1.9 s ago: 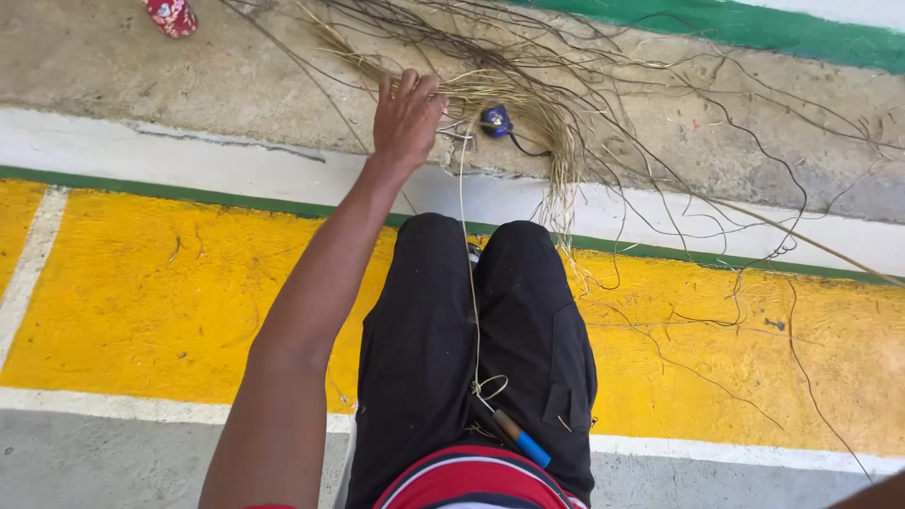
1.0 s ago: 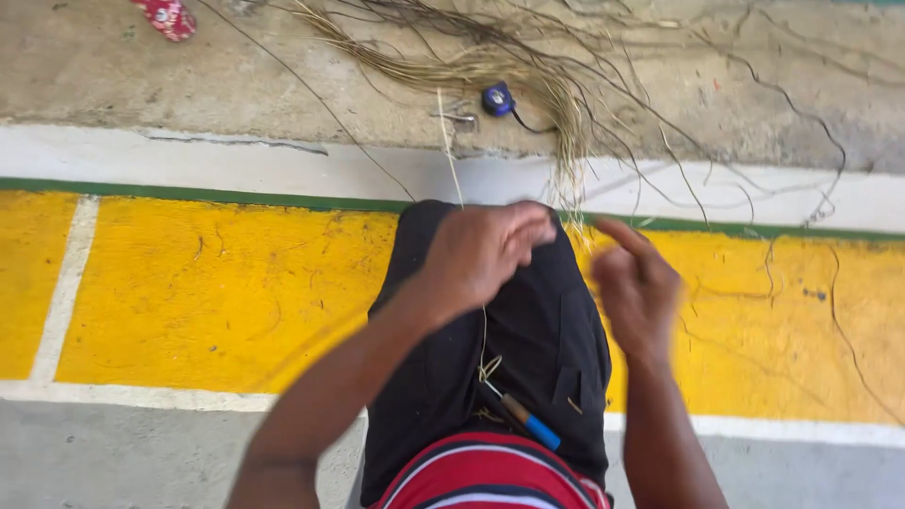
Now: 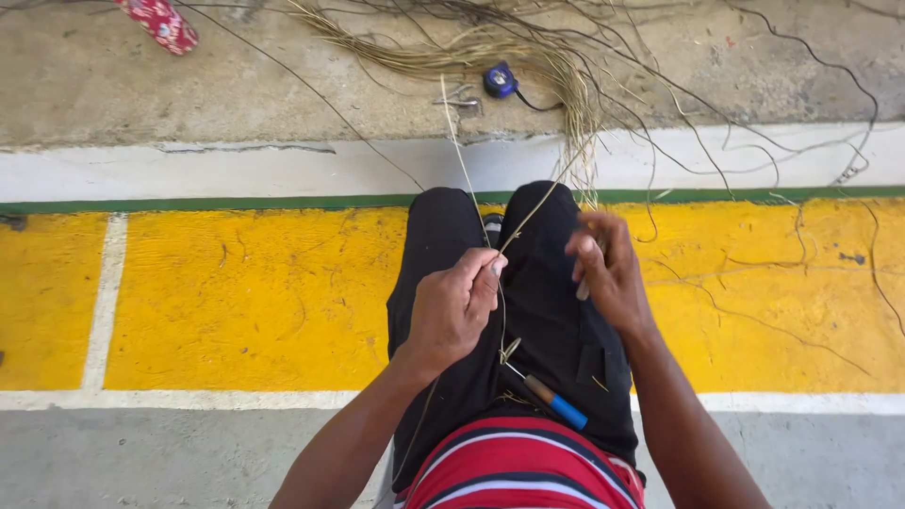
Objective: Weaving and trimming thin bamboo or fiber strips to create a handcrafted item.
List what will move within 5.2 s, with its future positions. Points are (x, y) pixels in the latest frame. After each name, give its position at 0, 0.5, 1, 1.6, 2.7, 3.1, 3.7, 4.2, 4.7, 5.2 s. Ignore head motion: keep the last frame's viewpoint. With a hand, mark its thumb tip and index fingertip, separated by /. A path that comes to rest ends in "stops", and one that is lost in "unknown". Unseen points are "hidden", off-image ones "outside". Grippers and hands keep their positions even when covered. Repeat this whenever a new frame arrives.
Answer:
long brown fiber strand: (529, 218) (539, 216) (548, 238) (553, 249) (539, 257) (565, 290) (541, 268) (557, 267) (549, 297) (543, 279)
small knife with wooden handle: (587, 276) (537, 258) (555, 265) (557, 278) (555, 279) (651, 227) (587, 263) (568, 292) (587, 290) (558, 303)
left hand: (501, 266)/(502, 261) (504, 274)/(516, 284) (517, 288)/(529, 302) (521, 302)/(534, 316) (511, 309)/(521, 309) (523, 333)/(522, 320) (533, 294)/(537, 292) (532, 304)/(539, 294) (520, 323)/(529, 316) (524, 314)/(527, 302)
right hand: (581, 244)/(582, 222) (522, 275)/(537, 250) (535, 286)/(558, 258) (540, 300)/(559, 265) (539, 294)/(559, 269) (619, 220)/(613, 221) (580, 266)/(571, 265) (543, 306)/(563, 288) (621, 287)/(631, 277) (535, 315)/(556, 297)

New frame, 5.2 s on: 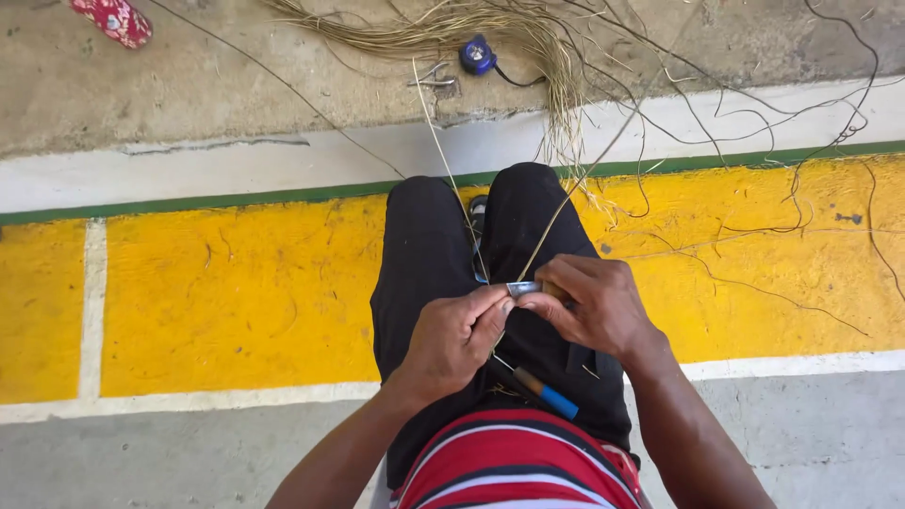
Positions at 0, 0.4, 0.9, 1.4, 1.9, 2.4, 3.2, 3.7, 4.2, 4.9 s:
long brown fiber strand: (527, 266) (532, 267) (514, 284) (518, 296) (536, 268) (530, 279) (483, 305) (511, 280) (517, 284) (489, 299)
small knife with wooden handle: (544, 288) (548, 286) (698, 209) (664, 198) (589, 253) (559, 270) (765, 196) (550, 275) (561, 272) (663, 205)
left hand: (508, 304)/(512, 290) (511, 308)/(518, 291) (490, 323)/(502, 309) (454, 362)/(463, 353) (525, 288)/(536, 291) (519, 297)/(524, 290) (471, 324)/(478, 325) (504, 298)/(505, 282) (510, 306)/(508, 286) (466, 322)/(468, 308)
right hand: (521, 302)/(543, 282) (524, 305)/(547, 282) (650, 222)/(647, 235) (617, 192)/(609, 210) (555, 259)/(556, 256) (535, 289)/(560, 265) (710, 214)/(721, 225) (523, 291)/(552, 273) (533, 290)/(566, 268) (620, 196)/(604, 213)

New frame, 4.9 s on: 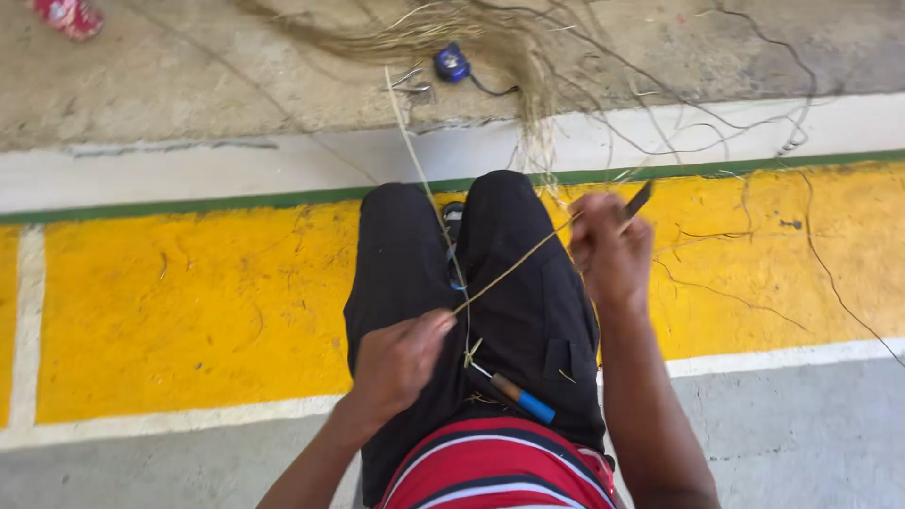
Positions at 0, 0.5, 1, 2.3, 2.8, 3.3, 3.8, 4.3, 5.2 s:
long brown fiber strand: (464, 305) (495, 266) (492, 272) (469, 277) (361, 353) (377, 346) (335, 364) (315, 332) (294, 319)
small knife with wooden handle: (628, 212) (551, 256) (532, 260) (524, 260) (535, 262) (571, 241) (570, 229) (564, 241) (546, 252)
left hand: (442, 329)/(443, 315) (491, 280)/(499, 278) (489, 284)/(495, 270) (468, 291)/(469, 262) (457, 290)/(461, 271) (485, 277)/(484, 269) (494, 287)/(498, 289) (496, 293)/(502, 284) (486, 299)/(486, 289)
right hand: (588, 203)/(573, 220) (521, 264)/(529, 255) (506, 274)/(530, 252) (498, 275)/(521, 256) (506, 262)/(502, 241) (536, 230)/(521, 239) (546, 229)/(534, 259) (542, 235)/(530, 275) (521, 245)/(520, 279)

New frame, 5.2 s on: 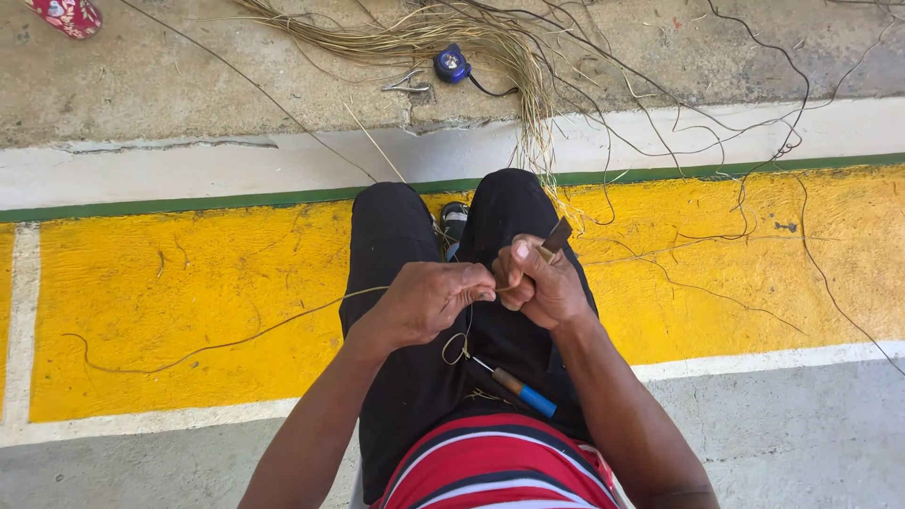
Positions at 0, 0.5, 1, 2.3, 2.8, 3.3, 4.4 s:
long brown fiber strand: (300, 315) (291, 308) (302, 319) (369, 396) (371, 407) (366, 403) (372, 414)
small knife with wooden handle: (549, 249) (534, 256) (532, 248) (514, 234) (521, 232) (571, 205) (517, 238)
left hand: (489, 295)/(490, 285) (468, 291)/(483, 281) (459, 278)/(467, 270) (478, 240)/(476, 256) (481, 242)/(479, 257) (465, 247)/(467, 262) (475, 250)/(476, 264)
right hand: (524, 242)/(523, 276) (514, 256)/(512, 280) (505, 241)/(497, 265) (498, 245)/(523, 190) (500, 242)/(527, 194) (562, 203)/(567, 174) (499, 250)/(521, 200)

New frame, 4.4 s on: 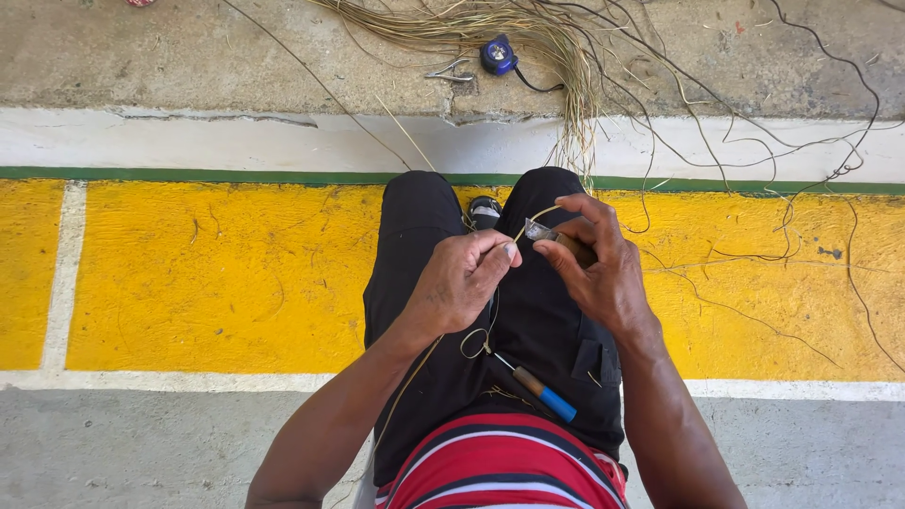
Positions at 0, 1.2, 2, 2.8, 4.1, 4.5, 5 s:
small knife with wooden handle: (559, 239) (573, 228) (560, 236) (618, 200) (559, 232) (563, 225) (551, 229)
left hand: (515, 247)/(514, 262) (510, 249)/(511, 262) (509, 257)/(510, 269) (492, 258)/(497, 275) (497, 262)/(500, 278) (485, 252)/(491, 272) (489, 258)/(493, 276)
right hand: (538, 249)/(567, 201) (557, 236)/(568, 196) (539, 247)/(561, 212) (608, 210)/(619, 179) (546, 238)/(550, 208) (554, 234)/(561, 194) (531, 241)/(535, 210)

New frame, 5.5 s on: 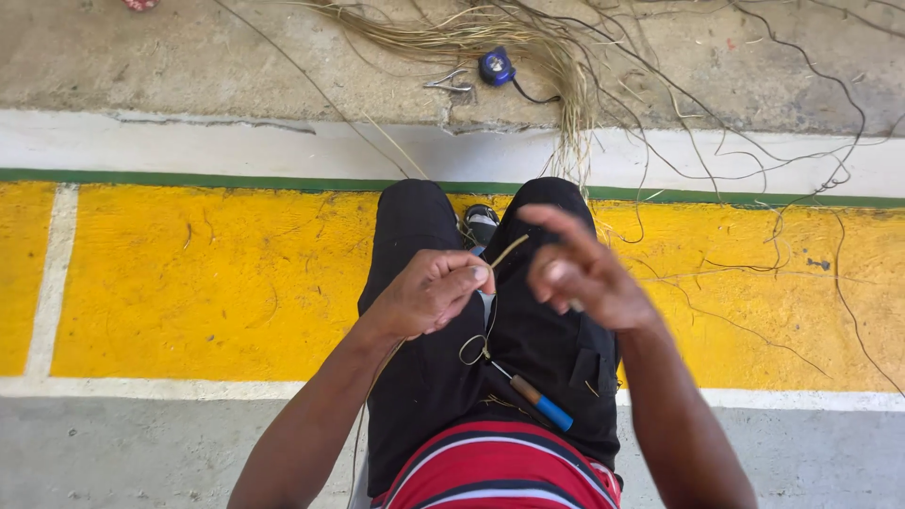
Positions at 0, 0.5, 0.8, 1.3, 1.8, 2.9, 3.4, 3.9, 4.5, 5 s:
long brown fiber strand: (366, 396) (371, 400) (366, 393) (430, 262) (457, 295) (277, 367) (279, 380) (300, 326) (289, 316) (294, 307)
small knife with wooden handle: (566, 287) (538, 282) (541, 142) (506, 100) (524, 97) stops
pale fiber strip with knotted loop: (492, 320) (492, 320) (492, 320) (492, 320) (492, 320) (494, 203) (493, 208) (452, 228) (402, 257) (400, 258)
left hand: (481, 270)/(485, 293) (473, 270)/(477, 276) (448, 274)/(459, 270) (423, 273)/(434, 269) (461, 311)/(457, 307) (511, 250)/(512, 244) (509, 251)/(510, 238) (495, 269)/(506, 250) (517, 285)/(516, 267) (513, 284)/(517, 264)
right hand: (559, 256)/(541, 205) (527, 230)/(518, 194) (532, 145)/(535, 128) (503, 112)/(503, 83) (529, 314)/(527, 301) (556, 231)/(551, 212) (522, 254)/(524, 240) (550, 257)/(549, 241) (540, 279)/(536, 262) (537, 280)/(533, 263)

